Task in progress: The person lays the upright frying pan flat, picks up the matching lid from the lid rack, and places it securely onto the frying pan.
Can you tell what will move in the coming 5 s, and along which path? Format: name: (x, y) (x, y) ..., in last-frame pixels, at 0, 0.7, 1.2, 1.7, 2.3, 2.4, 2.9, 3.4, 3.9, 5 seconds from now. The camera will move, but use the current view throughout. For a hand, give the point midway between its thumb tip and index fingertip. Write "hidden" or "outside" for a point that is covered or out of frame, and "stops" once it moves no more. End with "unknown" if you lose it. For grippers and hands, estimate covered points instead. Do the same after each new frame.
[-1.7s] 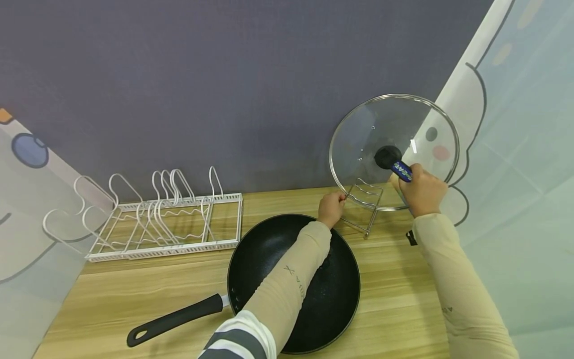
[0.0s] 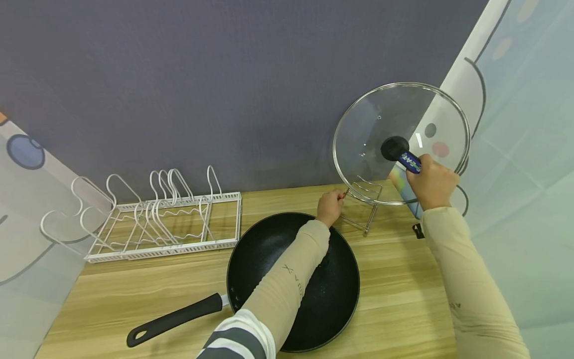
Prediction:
glass pan lid with black and blue handle: (401, 144) (403, 143) (404, 142) (406, 141) (405, 143) (404, 144) (403, 146) (404, 152) (404, 155) (404, 159)
left hand: (346, 200) (346, 201) (345, 201) (345, 201) (341, 200) (340, 199) (334, 195) (327, 190) (323, 187) (315, 189)
right hand: (427, 164) (429, 162) (432, 161) (435, 162) (434, 163) (434, 163) (434, 165) (434, 169) (433, 173) (436, 178)

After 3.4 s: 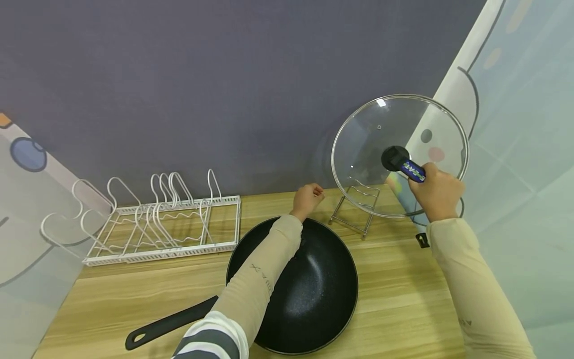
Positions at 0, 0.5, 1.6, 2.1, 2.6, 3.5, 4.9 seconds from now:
glass pan lid with black and blue handle: (400, 157) (400, 160) (400, 164) (399, 166) (397, 169) (396, 173) (387, 184)
left hand: (325, 194) (322, 191) (313, 192) (308, 196) (302, 203) (291, 215) (239, 256)
right hand: (428, 173) (428, 177) (431, 182) (432, 185) (432, 189) (432, 189) (425, 198)

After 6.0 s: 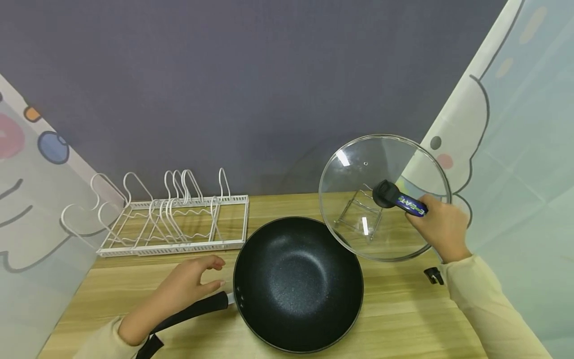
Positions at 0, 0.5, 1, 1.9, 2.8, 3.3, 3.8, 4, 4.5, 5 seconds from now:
glass pan lid with black and blue handle: (385, 197) (381, 203) (377, 207) (368, 218) (361, 226) (357, 230) (352, 235) (351, 237) (344, 243) (338, 248)
left hand: (218, 281) (215, 290) (213, 301) (216, 313) (213, 322) (210, 321) stops
right hand: (423, 210) (420, 216) (416, 219) (407, 228) (400, 235) (395, 239) (392, 243) (388, 244) (384, 248) (375, 249)

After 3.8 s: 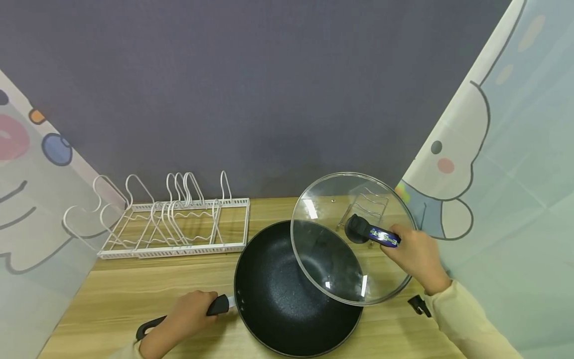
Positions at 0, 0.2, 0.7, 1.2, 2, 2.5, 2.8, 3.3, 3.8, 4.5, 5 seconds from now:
glass pan lid with black and blue handle: (353, 238) (352, 241) (345, 246) (339, 252) (331, 259) (326, 264) (325, 267) (322, 272) (318, 277) (312, 280) (308, 283)
right hand: (393, 247) (390, 247) (385, 251) (376, 253) (367, 257) (359, 259) (358, 260) (355, 265) (348, 267) (342, 268) (337, 271)

